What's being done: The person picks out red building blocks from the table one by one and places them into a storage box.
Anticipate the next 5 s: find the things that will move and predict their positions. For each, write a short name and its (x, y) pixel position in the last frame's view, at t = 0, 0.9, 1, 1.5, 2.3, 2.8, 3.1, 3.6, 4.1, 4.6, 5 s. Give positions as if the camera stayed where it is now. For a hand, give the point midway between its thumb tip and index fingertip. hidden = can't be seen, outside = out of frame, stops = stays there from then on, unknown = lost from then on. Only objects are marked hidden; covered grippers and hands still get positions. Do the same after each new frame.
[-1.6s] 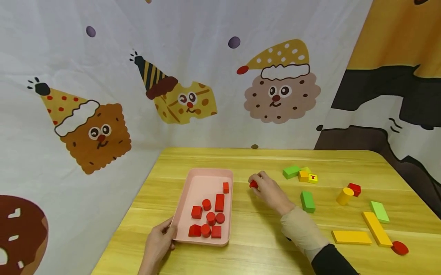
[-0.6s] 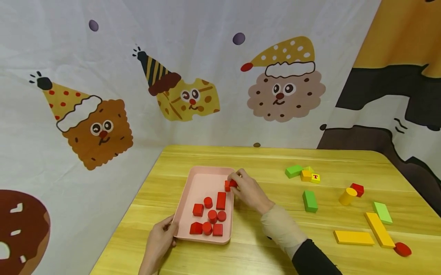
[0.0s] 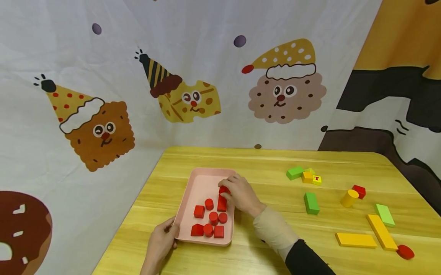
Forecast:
red cylinder block: (224, 189) (214, 194) stops
right hand: (221, 192) (212, 196) (212, 196) (212, 197) (219, 194) (233, 189) (241, 188) (259, 189) (286, 185) (306, 190) (328, 191)

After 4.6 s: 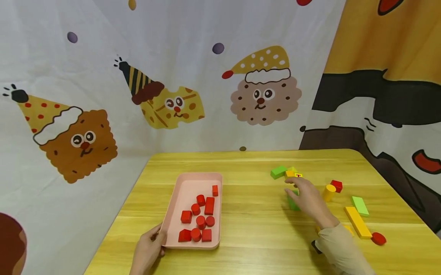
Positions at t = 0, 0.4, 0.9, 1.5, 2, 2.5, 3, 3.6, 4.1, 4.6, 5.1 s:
right hand: (288, 187) (308, 187) (330, 185) (342, 186) (340, 188) (337, 188) (338, 188) (339, 188) (343, 181) (343, 180) (336, 184)

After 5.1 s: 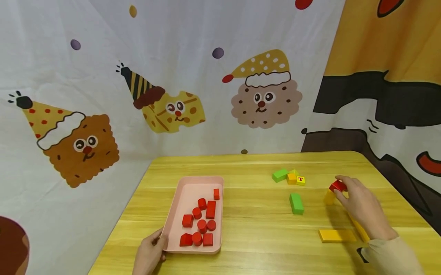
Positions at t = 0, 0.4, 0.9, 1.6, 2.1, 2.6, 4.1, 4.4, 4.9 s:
red cube block: (338, 186) (327, 189) (311, 192) (275, 193) (253, 190) (233, 187) (207, 192) stops
right hand: (338, 187) (328, 189) (311, 191) (273, 192) (250, 191) (231, 187) (208, 194) stops

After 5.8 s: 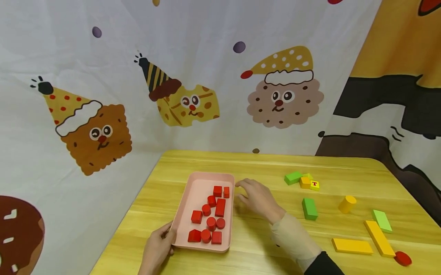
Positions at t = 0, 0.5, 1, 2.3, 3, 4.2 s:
right hand: (238, 192) (253, 195) (276, 200) (349, 223) (390, 241) (405, 265)

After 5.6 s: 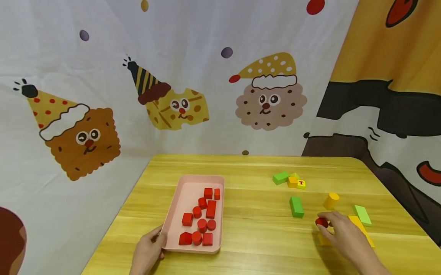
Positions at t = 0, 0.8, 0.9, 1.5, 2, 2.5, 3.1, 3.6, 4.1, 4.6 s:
flat round red block: (322, 222) (283, 214) (280, 213) (255, 208) (238, 204) (224, 202) (201, 196) (191, 196) (192, 198) (192, 200)
right hand: (319, 224) (281, 214) (278, 214) (254, 210) (236, 207) (221, 205) (200, 199) (190, 198) (192, 199) (193, 202)

